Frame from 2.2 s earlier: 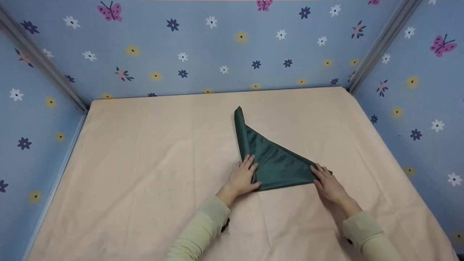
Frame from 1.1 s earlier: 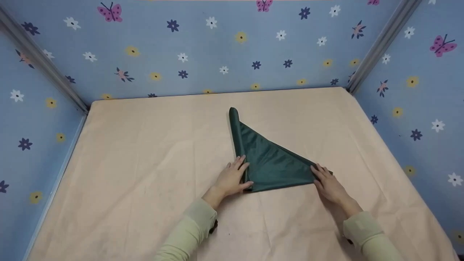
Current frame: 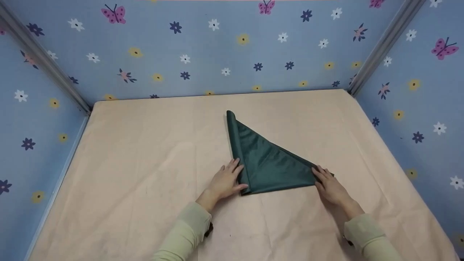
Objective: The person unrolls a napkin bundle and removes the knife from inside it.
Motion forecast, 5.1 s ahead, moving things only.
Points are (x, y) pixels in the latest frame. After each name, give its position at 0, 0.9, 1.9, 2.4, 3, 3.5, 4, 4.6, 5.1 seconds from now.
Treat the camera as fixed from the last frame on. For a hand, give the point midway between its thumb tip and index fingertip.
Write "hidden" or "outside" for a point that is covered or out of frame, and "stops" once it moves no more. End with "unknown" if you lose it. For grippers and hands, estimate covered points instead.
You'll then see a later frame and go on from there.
left hand: (240, 172) (251, 170) (249, 173) unknown

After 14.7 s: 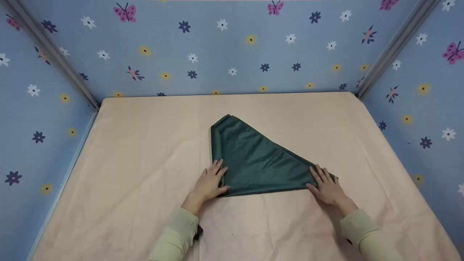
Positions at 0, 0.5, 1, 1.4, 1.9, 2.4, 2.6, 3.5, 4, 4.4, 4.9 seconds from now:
left hand: (223, 173) (220, 173) (218, 173) (216, 173) (213, 172) unknown

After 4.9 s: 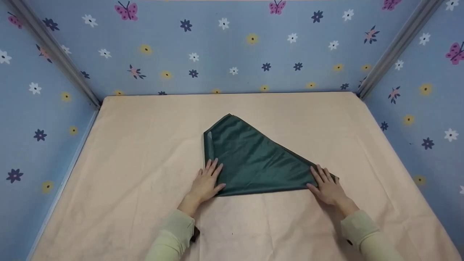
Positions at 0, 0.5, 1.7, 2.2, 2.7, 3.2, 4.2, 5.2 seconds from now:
silver table knife: (210, 138) (209, 138) hidden hidden hidden hidden (202, 145) (202, 145)

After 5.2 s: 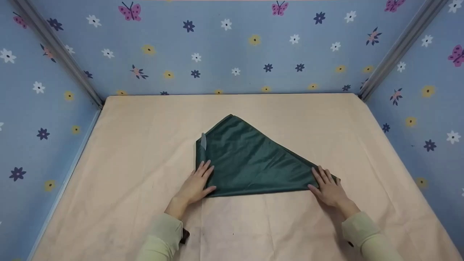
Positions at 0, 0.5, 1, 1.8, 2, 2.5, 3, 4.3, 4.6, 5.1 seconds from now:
silver table knife: (204, 145) (203, 145) (201, 147) (198, 149) (199, 149) (197, 154) (196, 155) stops
left hand: (210, 173) (208, 175) (204, 175) (199, 175) (198, 174) (194, 173) (192, 173) (188, 173) (192, 172) (194, 173)

